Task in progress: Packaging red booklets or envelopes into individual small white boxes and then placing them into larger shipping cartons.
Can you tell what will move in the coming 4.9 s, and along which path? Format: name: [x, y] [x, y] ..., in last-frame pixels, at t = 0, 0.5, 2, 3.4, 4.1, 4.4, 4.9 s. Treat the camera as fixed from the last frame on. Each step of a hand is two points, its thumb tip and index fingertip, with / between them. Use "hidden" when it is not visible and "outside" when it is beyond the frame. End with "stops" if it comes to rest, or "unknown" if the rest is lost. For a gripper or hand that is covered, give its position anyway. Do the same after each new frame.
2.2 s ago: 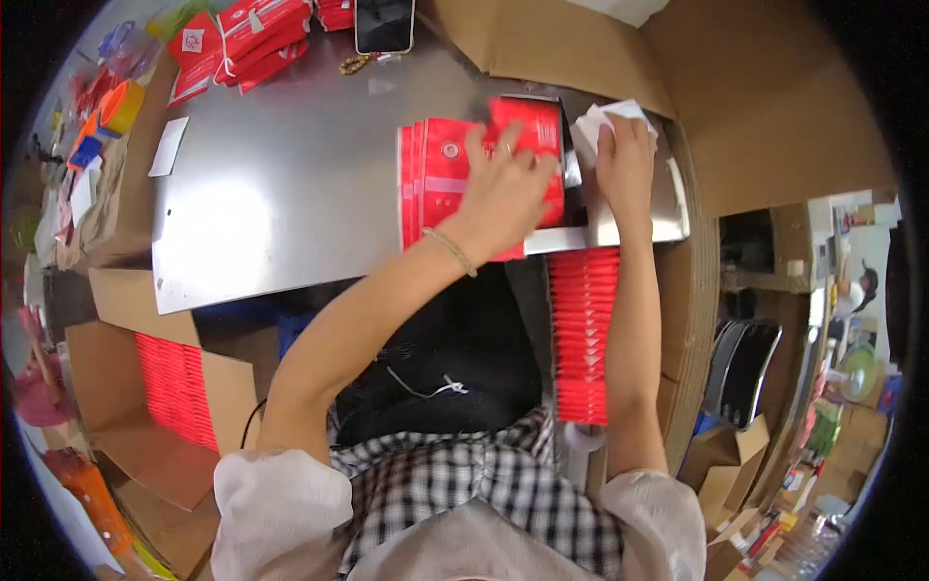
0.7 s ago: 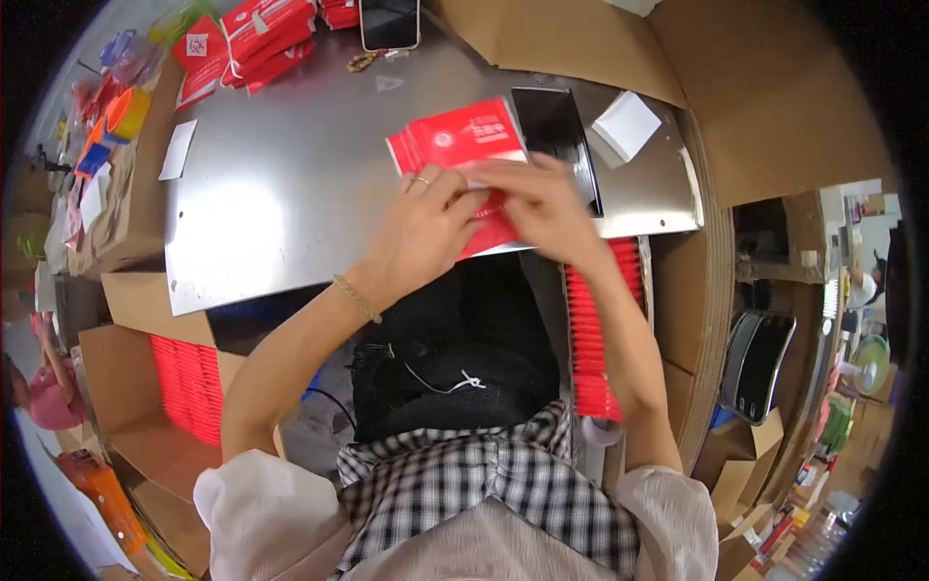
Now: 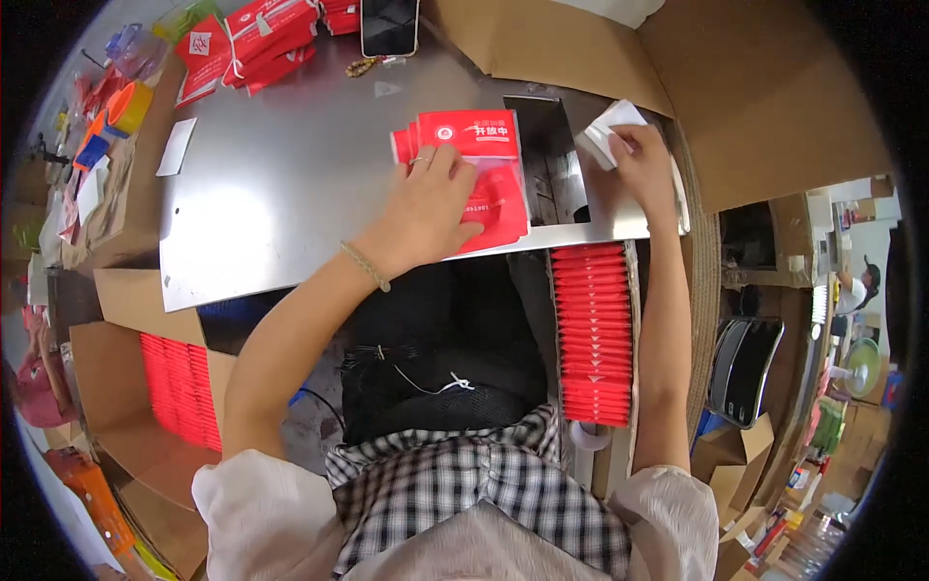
stack of flat red pouches: [457, 182] [455, 193] [456, 176] [394, 174] [417, 165] stops
left hand: [471, 226]/[466, 170] [454, 241]/[449, 181] [480, 222]/[480, 168] [405, 191]/[395, 155] [426, 195]/[426, 167] [526, 331]/[549, 302] [572, 302]/[579, 264]
right hand: [617, 141]/[615, 128] [515, 191]/[511, 189] [610, 144]/[609, 136] [597, 139]/[607, 115] [484, 261]/[470, 245] outside unknown

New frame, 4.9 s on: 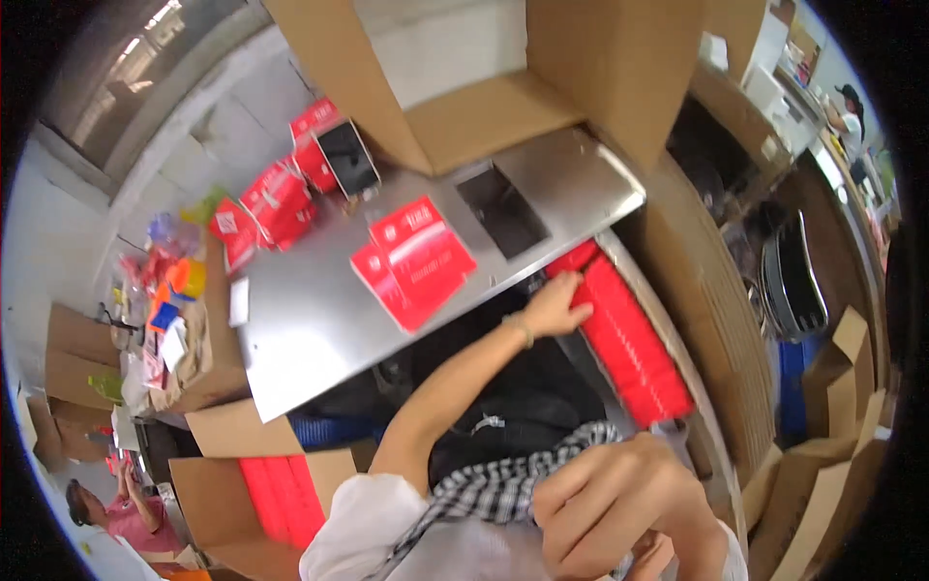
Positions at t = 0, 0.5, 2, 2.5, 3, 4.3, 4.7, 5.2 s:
stack of white tissues: hidden outside outside outside [514, 87] [578, 93] [584, 89] [602, 101]
left hand: [591, 311]/[584, 278] [494, 109]/[486, 90] outside outside/[323, 6] [463, 141]/[444, 145] [582, 105]/[564, 86] [586, 76]/[586, 80] [589, 167]/[568, 143]
right hand: outside [508, 69]/[506, 60] outside outside [610, 147]/[619, 124] [619, 118]/[605, 126] [606, 125]/[613, 91] [629, 148]/[621, 85]

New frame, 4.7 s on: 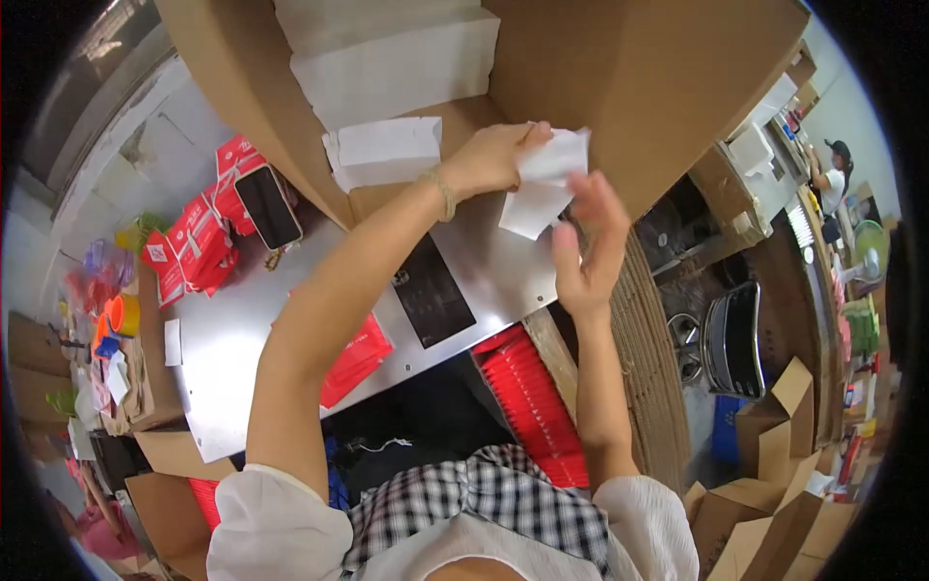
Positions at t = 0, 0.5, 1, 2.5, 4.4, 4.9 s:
stack of white tissues: [543, 180] [567, 189] [558, 164] [555, 191] stops
stack of white tissues: [385, 151] [385, 151] [385, 151] [416, 148] [493, 201] [493, 201]
left hand: [552, 144]/[553, 141] [536, 231]/[519, 197] [556, 225]/[531, 212] [383, 174]/[363, 143] [411, 354]/[400, 327] [394, 380]/[375, 332]
right hand: [558, 226]/[578, 190] [583, 235]/[591, 171] [584, 201]/[566, 163] [444, 168]/[469, 140] [516, 266]/[515, 252] [410, 327]/[409, 320]

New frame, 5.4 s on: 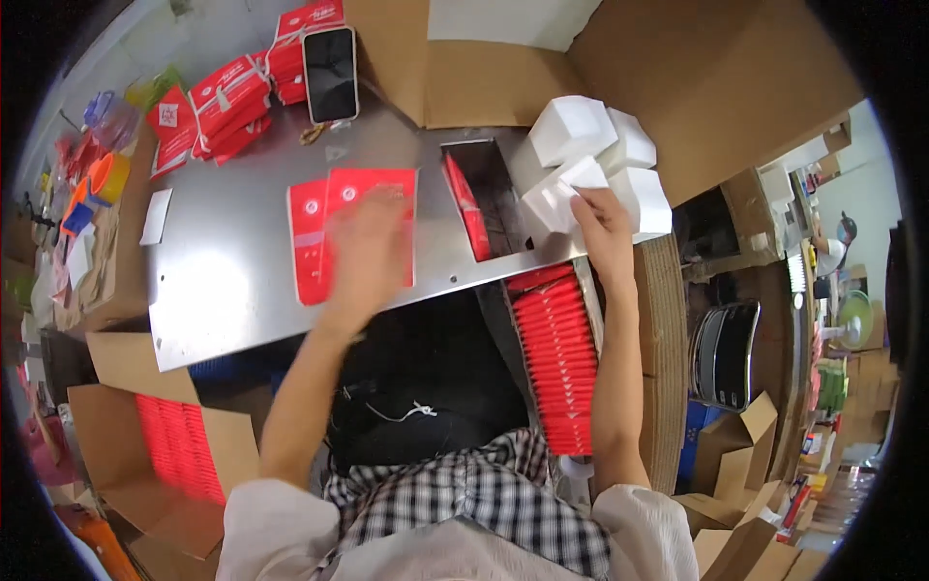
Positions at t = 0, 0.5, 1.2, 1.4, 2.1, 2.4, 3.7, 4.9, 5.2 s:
stack of flat red pouches: [334, 232] [355, 246] [353, 237] [339, 239] [260, 234] stops
red pouch: hidden hidden hidden hidden hidden hidden [405, 252] [422, 234] [422, 241]
folded white tissue: hidden hidden [523, 220] [423, 297] hidden hidden hidden hidden hidden
left hand: [412, 238]/[409, 204] [396, 242]/[402, 228] [412, 257]/[400, 217] [400, 249]/[408, 230] [435, 263]/[436, 220] [426, 281]/[423, 225] [400, 251]/[393, 225] [421, 269]/[418, 227] [424, 300]/[415, 241]
right hand: [571, 198]/[570, 188] [452, 256]/[440, 248] [499, 252]/[479, 220] [461, 275]/[428, 262] [565, 192]/[567, 179] [470, 205]/[471, 191] [571, 201]/[569, 184] [575, 183]/[578, 159] [441, 225]/[440, 207]

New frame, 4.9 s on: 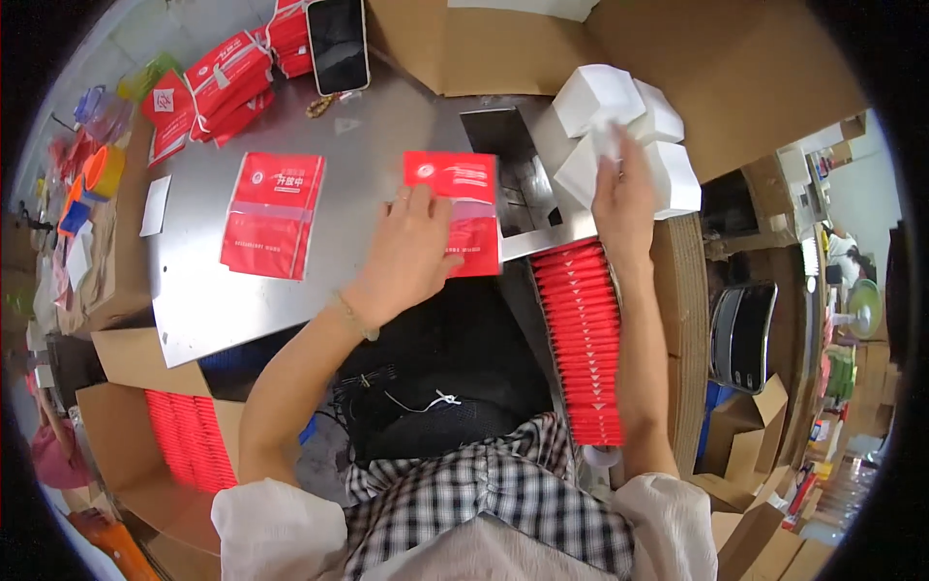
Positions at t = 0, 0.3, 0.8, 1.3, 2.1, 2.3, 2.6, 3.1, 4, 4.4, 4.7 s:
stack of flat red pouches: [273, 215] [273, 215] [273, 215] [425, 211] [456, 216] [441, 219] [443, 214] [449, 212] [449, 206] stops
red pouch: [454, 212] [454, 219] [507, 188] hidden hidden hidden hidden hidden hidden hidden hidden
left hand: [452, 249]/[450, 205] [454, 281]/[446, 219] [474, 223]/[468, 173] [424, 230]/[426, 198] [455, 234]/[441, 197] [442, 232]/[431, 199] [422, 220]/[427, 206] [459, 252]/[462, 216] [456, 251]/[444, 203] [461, 247]/[450, 195] [466, 246]/[451, 199]
right hand: [612, 165]/[616, 140] [473, 203]/[472, 184] [596, 186]/[591, 174] [688, 170]/[714, 162] [596, 179]/[584, 161] [589, 179]/[595, 146] [478, 248]/[451, 230] [589, 189]/[589, 179] [588, 182]/[591, 171] [588, 182]/[593, 172] [598, 181]/[599, 174]

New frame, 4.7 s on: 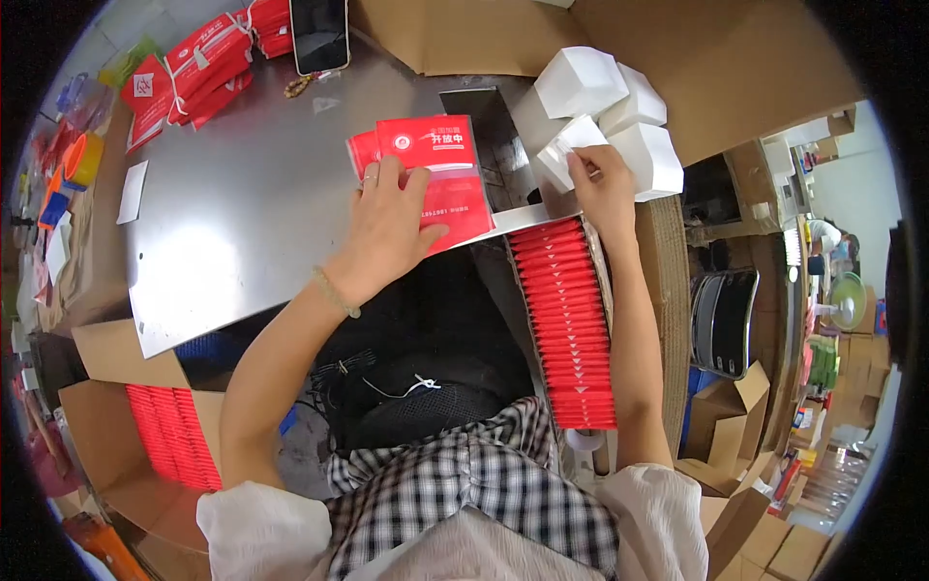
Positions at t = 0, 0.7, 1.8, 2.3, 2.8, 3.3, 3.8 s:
stack of flat red pouches: [421, 186] [415, 201] [391, 224] [375, 221] [401, 199] [405, 213] [404, 219]
folded white tissue: hidden hidden [433, 203] [395, 256] hidden hidden hidden
left hand: [435, 228]/[418, 180] [423, 243]/[405, 199] [385, 209]/[384, 175] [399, 175]/[414, 160] [429, 226]/[436, 192] [427, 235]/[418, 171] [422, 236]/[411, 193]
right hand: [569, 162]/[570, 154] [492, 197]/[489, 189] [472, 206]/[451, 185] [444, 234]/[408, 223] [562, 168]/[563, 153] [490, 147]/[497, 125] [482, 154]/[483, 131]

